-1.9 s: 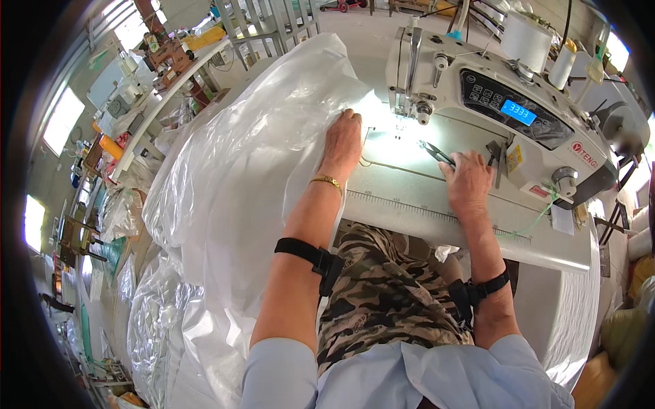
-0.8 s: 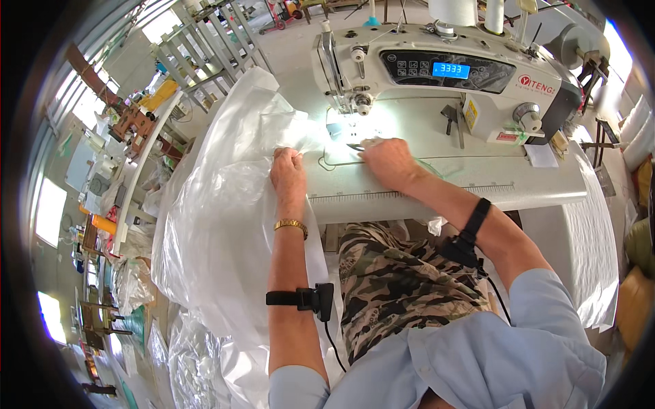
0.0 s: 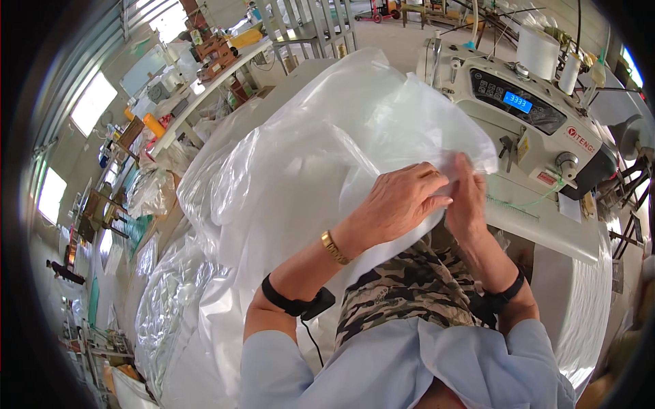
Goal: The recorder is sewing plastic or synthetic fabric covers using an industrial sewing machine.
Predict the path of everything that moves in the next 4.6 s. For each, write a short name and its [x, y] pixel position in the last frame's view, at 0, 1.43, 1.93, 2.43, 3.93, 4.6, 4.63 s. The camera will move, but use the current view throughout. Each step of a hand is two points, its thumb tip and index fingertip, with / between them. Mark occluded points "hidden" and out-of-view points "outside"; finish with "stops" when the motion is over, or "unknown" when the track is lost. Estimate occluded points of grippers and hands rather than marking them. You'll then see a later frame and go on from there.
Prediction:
large translucent plastic cover: [317, 169] [327, 232] [350, 226] [317, 199] [369, 206] stops
left hand: [445, 201]/[437, 188] [192, 324]/[191, 311] [189, 239]/[179, 224] [193, 188]/[182, 186] [373, 147]/[365, 130] stops
right hand: [461, 155]/[452, 164] [485, 150]/[473, 147] [574, 175]/[562, 153] [488, 166]/[484, 175] [462, 237]/[465, 236] [415, 269]/[414, 273] [422, 260]/[423, 262]

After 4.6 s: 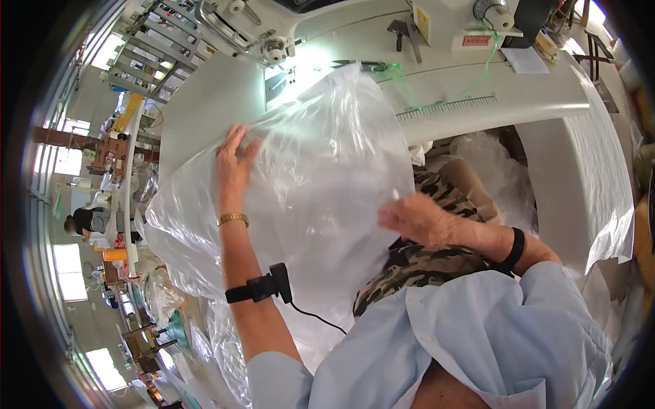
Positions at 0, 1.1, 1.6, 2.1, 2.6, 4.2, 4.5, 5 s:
large translucent plastic cover: [299, 196] [301, 199] [309, 186] [312, 193] [323, 200] [336, 201] stops
white woven fabric sheet: [588, 171] [588, 171] [588, 171] [588, 171] [588, 171] [585, 186] stops
left hand: [260, 141]/[244, 128] [255, 142]/[242, 130] [270, 119]/[258, 105] [330, 105]/[332, 77] [351, 113]/[355, 82] [346, 106]/[345, 80] stops
right hand: [383, 222]/[387, 220] [365, 110]/[356, 96] [370, 120]/[378, 110] [388, 125]/[392, 114] [368, 159]/[378, 142] [590, 253]/[588, 253] stops

